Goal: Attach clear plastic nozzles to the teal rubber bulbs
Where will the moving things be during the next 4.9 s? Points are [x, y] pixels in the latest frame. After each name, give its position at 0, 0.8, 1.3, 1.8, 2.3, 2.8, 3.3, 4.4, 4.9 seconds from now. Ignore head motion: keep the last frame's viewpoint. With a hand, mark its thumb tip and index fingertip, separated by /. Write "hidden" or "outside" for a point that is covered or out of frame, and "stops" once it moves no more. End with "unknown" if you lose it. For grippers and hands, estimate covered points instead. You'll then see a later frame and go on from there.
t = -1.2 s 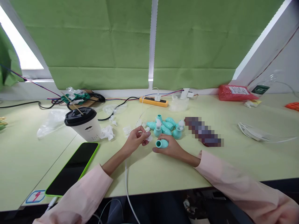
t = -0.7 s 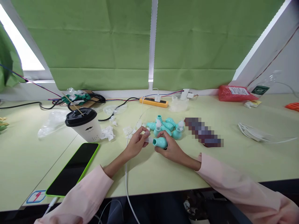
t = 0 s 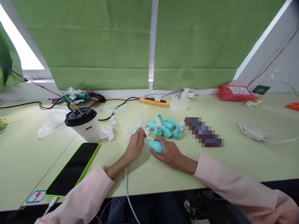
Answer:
teal rubber bulb: [156, 147] [157, 146] [156, 151] [160, 146] [160, 150] [160, 149] [164, 144] [163, 144] [161, 146]
clear plastic nozzle base: [146, 142] [147, 144] [148, 145] [150, 138] [159, 137] [154, 140] stops
translucent nozzle tip: hidden hidden hidden hidden hidden [142, 132] [146, 132] [148, 135] [149, 134]
left hand: [144, 131]/[145, 139] [143, 133]/[144, 140] [145, 134]/[146, 141] [138, 126]/[143, 124] [139, 135]/[141, 132] [146, 133]/[141, 133] [146, 134]/[147, 127] [148, 135]/[148, 134] [148, 133]/[150, 134]
right hand: [152, 150]/[154, 141] [151, 147]/[155, 146] [152, 146]/[156, 153] [155, 146]/[155, 141] [157, 147]/[157, 142] [154, 148]/[155, 145] [156, 144]/[156, 139] [155, 144]/[155, 143] [155, 140]/[154, 143]

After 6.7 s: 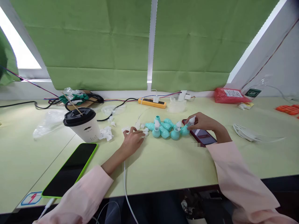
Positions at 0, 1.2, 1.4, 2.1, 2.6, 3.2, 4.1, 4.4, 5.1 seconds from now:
clear plastic nozzle base: hidden hidden [137, 127] [151, 138] [152, 147] [149, 145] [150, 142] [149, 142] [148, 143]
left hand: [142, 138]/[147, 136] [138, 131]/[140, 126] [140, 128]/[140, 124] [149, 136]/[147, 135] [140, 136]/[142, 133] [145, 136]/[146, 136] [148, 141]/[151, 140] [147, 145]/[151, 139] [148, 145]/[148, 143]
right hand: [188, 128]/[186, 126] [180, 128]/[179, 110] [176, 124]/[183, 108] [153, 143]/[151, 138] [153, 150]/[151, 147] [152, 149]/[150, 145] [151, 144]/[150, 142] stops

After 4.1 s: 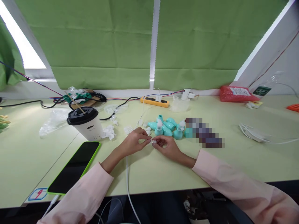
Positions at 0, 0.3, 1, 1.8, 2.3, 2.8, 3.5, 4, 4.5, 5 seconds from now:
clear plastic nozzle base: [153, 141] [151, 141] [151, 143] [153, 143] [147, 134] [149, 132] [157, 138] [158, 136] [159, 135] [157, 139]
teal rubber bulb: [152, 125] [152, 125] [152, 125] [152, 125] [152, 125] [152, 125] [152, 125] [151, 123] [143, 122] [143, 133]
left hand: [150, 141]/[153, 140] [150, 144]/[153, 139] [150, 145]/[150, 143] [152, 142]/[153, 141] [147, 131]/[148, 132] [150, 134]/[150, 130] [149, 126]/[152, 120] [153, 126]/[152, 121] [143, 123]/[143, 117] [142, 132]/[146, 129]
right hand: [153, 144]/[152, 142] [154, 142]/[152, 141] [153, 143]/[151, 140] [153, 147]/[151, 140] [177, 127]/[177, 131] [162, 133]/[161, 119] [158, 142]/[154, 136] [159, 141]/[154, 134] [160, 140]/[158, 133] [159, 142]/[158, 138]

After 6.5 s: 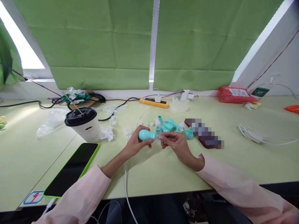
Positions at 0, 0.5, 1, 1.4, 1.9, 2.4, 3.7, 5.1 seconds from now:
clear plastic nozzle base: [159, 138] [160, 137] [167, 137] [163, 135] [157, 139] [152, 143] [152, 147] [127, 131]
teal rubber bulb: [146, 135] [147, 135] [154, 141] [159, 147] [164, 146] [164, 147] [163, 149] [127, 138]
translucent nozzle tip: hidden hidden [131, 136] [132, 135] [134, 135] [144, 141] [147, 145] [127, 124]
left hand: [154, 140]/[150, 132] [155, 140]/[151, 132] [152, 133]/[160, 138] [134, 137]/[136, 134] [134, 136]/[136, 134] [144, 145]/[148, 139] [146, 148]/[151, 143] [130, 125]/[127, 129]
right hand: [160, 137]/[159, 135] [160, 137]/[160, 136] [159, 143]/[159, 135] [160, 144]/[157, 139] [157, 146]/[155, 140] [157, 149]/[156, 141] [155, 152]/[153, 144] [156, 145]/[155, 140]

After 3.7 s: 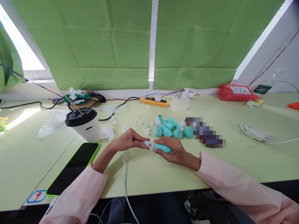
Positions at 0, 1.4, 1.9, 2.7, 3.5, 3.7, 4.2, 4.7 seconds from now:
clear plastic nozzle base: [152, 146] [127, 130] stops
teal rubber bulb: [163, 149] [127, 138] [128, 136] stops
translucent nozzle tip: [148, 144] [127, 124] [126, 124] stops
left hand: [146, 147]/[151, 142] [130, 124]/[128, 129] [131, 124]/[128, 121] unknown
right hand: [156, 152]/[153, 143] [156, 144]/[155, 139] [157, 144]/[155, 139] [156, 145]/[153, 142] [156, 145]/[154, 145] [155, 146]/[154, 146] [154, 147]/[153, 147] [155, 142]/[155, 137]

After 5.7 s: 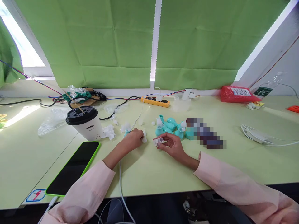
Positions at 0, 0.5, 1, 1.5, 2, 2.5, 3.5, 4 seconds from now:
left hand: [139, 139]/[142, 139] [150, 138]/[149, 138] [153, 139]/[155, 139] [154, 140]/[154, 136] [151, 143]/[157, 138] [151, 141]/[157, 137] [140, 137]/[151, 131] [145, 135]/[149, 134]
right hand: [157, 145]/[158, 141] [156, 143]/[156, 140] [157, 142]/[156, 140] [158, 138]/[156, 139] [158, 140]/[156, 140] stops

